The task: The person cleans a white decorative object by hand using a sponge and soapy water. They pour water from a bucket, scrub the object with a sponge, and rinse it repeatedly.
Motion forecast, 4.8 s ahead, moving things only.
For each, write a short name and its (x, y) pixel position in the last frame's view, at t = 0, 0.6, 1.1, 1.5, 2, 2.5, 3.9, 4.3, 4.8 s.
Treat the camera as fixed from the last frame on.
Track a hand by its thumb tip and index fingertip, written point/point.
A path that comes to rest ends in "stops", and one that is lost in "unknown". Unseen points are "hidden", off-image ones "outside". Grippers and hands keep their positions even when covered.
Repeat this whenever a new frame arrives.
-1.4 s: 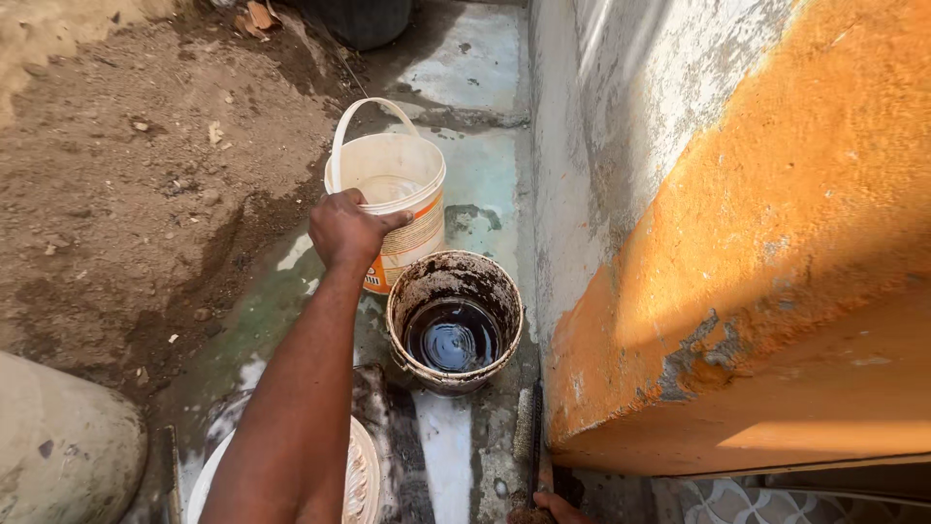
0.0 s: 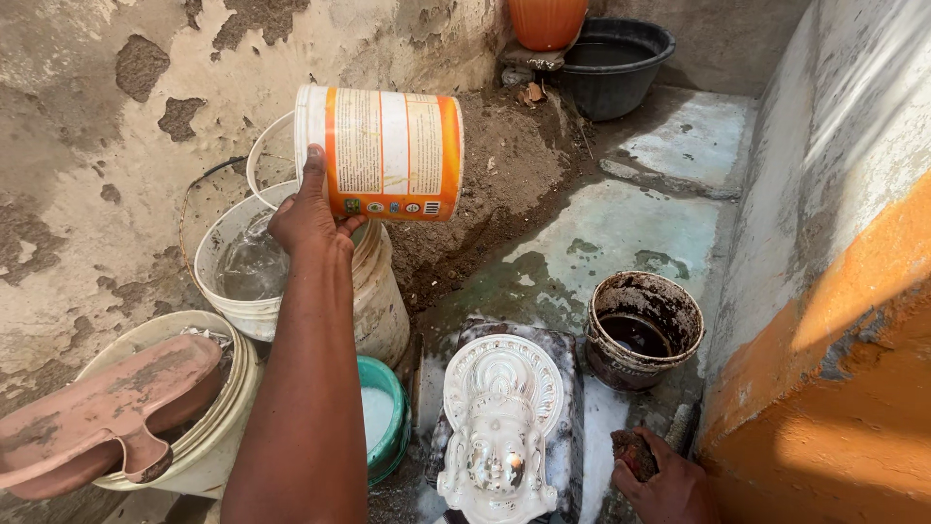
small white and orange bucket: (378, 154) (372, 163) (294, 276) outside outside outside stops
round brown scrub brush with red center: (633, 451) (644, 447) (673, 455) (708, 454) (688, 448) outside hidden hidden hidden
left hand: (316, 149)/(324, 181) (307, 155)/(318, 194) (267, 289)/(226, 301) outside outside outside outside stops
right hand: (622, 468)/(643, 435) (629, 457)/(654, 425) (653, 464)/(681, 432) (692, 458)/(722, 443) (681, 444)/(692, 422) outside/(278, 505) outside outside outside

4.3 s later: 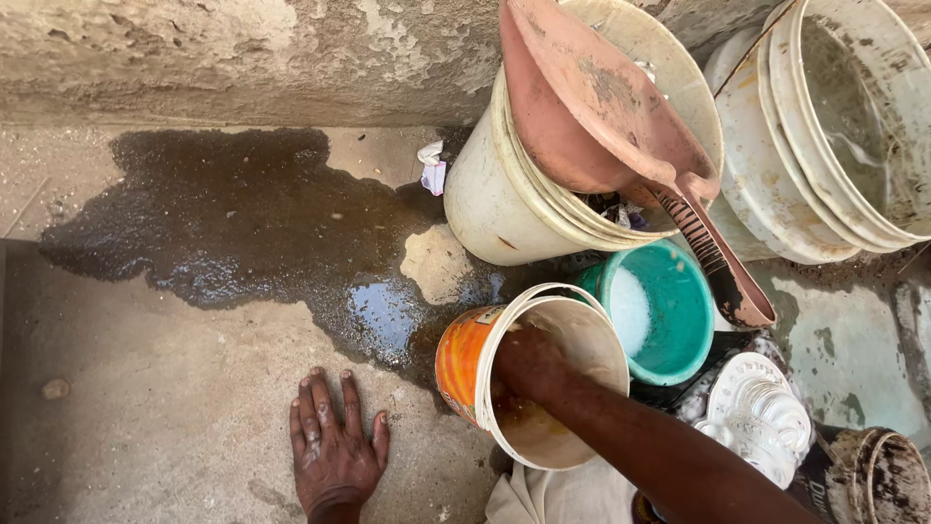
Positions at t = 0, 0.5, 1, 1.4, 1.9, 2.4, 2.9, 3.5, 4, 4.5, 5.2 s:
right hand: (500, 397)/(500, 381) (516, 387)/(514, 369) (500, 389)/(499, 365) (497, 399)/(496, 373) (506, 397)/(505, 370) (503, 398)/(501, 370) (506, 392)/(502, 360) (506, 390)/(501, 357) (505, 388)/(499, 352) (506, 388)/(499, 349) (561, 364)/(536, 337)

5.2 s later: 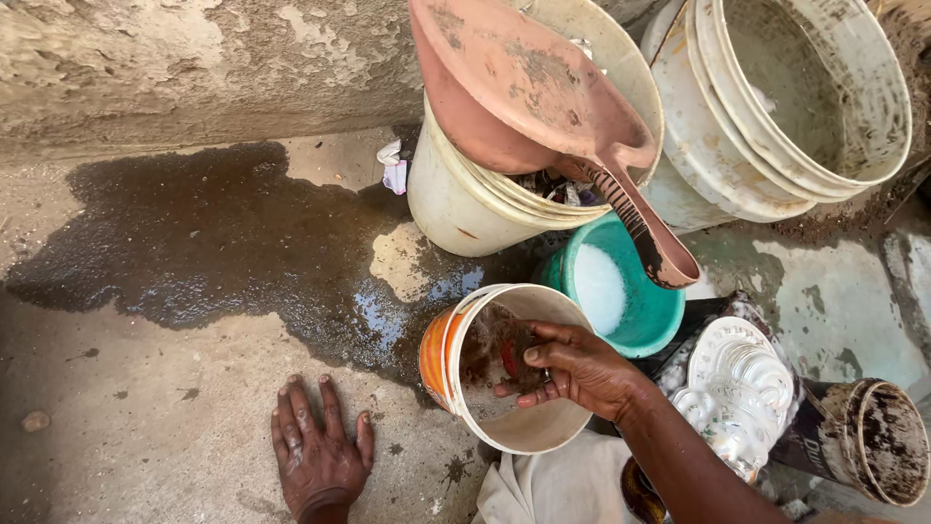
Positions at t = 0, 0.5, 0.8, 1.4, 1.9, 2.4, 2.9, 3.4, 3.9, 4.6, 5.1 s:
round brown scrub brush with red center: (509, 360) (556, 351) (549, 361) (557, 355) (551, 357) (539, 353) (543, 359) (546, 363) (530, 378) (544, 379) (521, 364)
right hand: (523, 353)/(502, 329) (579, 326)/(526, 319) (566, 338)/(527, 327) (545, 350)/(537, 328) (533, 372)/(539, 323) (558, 347)/(528, 316) (561, 357)/(533, 317) (575, 336)/(523, 331) (533, 371)/(523, 335) (563, 351)/(521, 340) (539, 368)/(518, 324)

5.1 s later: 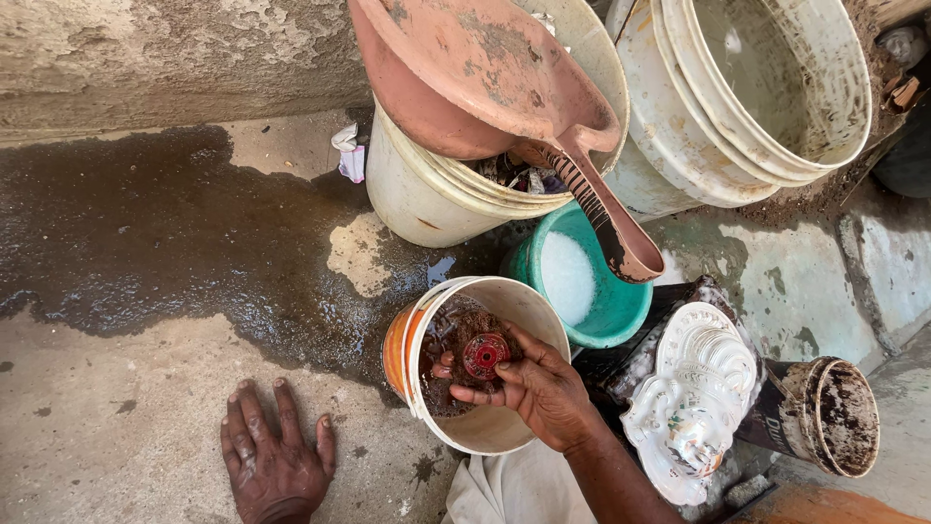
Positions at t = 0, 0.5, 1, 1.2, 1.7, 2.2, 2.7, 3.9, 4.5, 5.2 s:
round brown scrub brush with red center: (486, 355) (490, 347) (494, 358) (486, 368) (493, 354) (506, 344) (509, 347) (522, 347) (499, 339) (497, 361)
right hand: (504, 359)/(482, 314) (502, 350)/(484, 313) (523, 341)/(493, 322) (486, 396)/(484, 344) (493, 386)/(508, 307) (518, 344)/(514, 314) (491, 364)/(510, 336) (505, 358)/(522, 314) (512, 348)/(508, 300) (499, 359)/(490, 329)

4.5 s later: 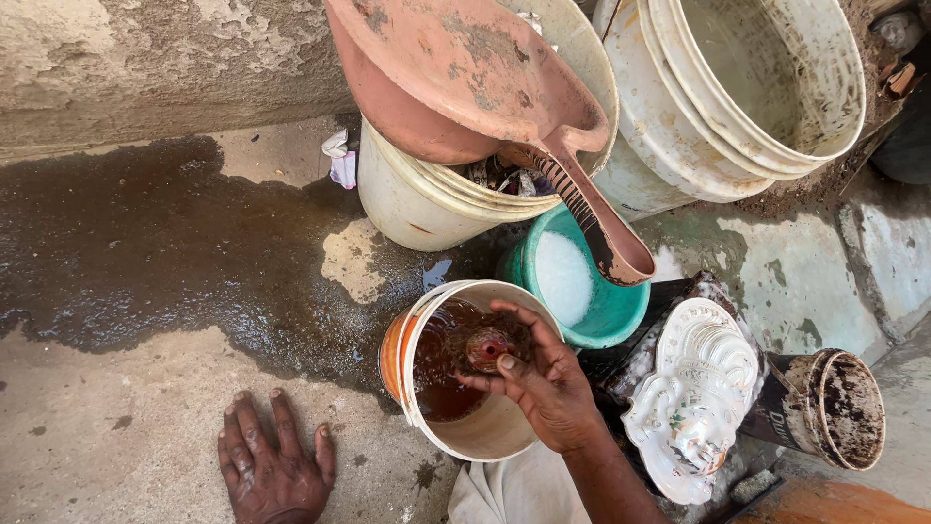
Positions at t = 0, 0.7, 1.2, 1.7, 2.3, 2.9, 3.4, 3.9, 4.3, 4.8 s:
round brown scrub brush with red center: (492, 348) (491, 370) (499, 370) (484, 361) (497, 351) (485, 355) (490, 364) (508, 356) (499, 351) (499, 342)
right hand: (504, 357)/(500, 308) (492, 368)/(482, 337) (504, 360)/(493, 336) (493, 369)/(482, 326) (516, 356)/(509, 311) (495, 362)/(482, 314) (479, 357)/(483, 332) (502, 349)/(502, 323) (485, 359)/(496, 319) (518, 344)/(505, 302)

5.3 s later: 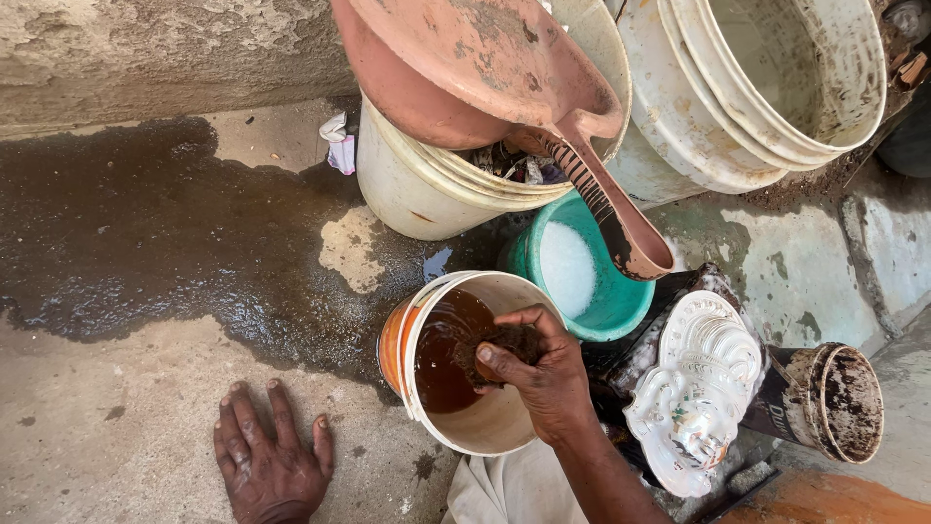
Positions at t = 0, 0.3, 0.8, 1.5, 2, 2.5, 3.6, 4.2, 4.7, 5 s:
round brown scrub brush with red center: (502, 354) hidden hidden hidden (489, 357) (491, 382) (502, 399) (482, 374) (470, 358) (463, 350)
right hand: (489, 347)/(499, 321) (461, 338)/(460, 306) (437, 367)/(436, 343) (439, 334)/(444, 310) (512, 338)/(482, 304) (516, 375)/(495, 343) (537, 400)/(509, 346) (445, 317)/(445, 311) (438, 389)/(447, 352) (483, 345)/(449, 311)

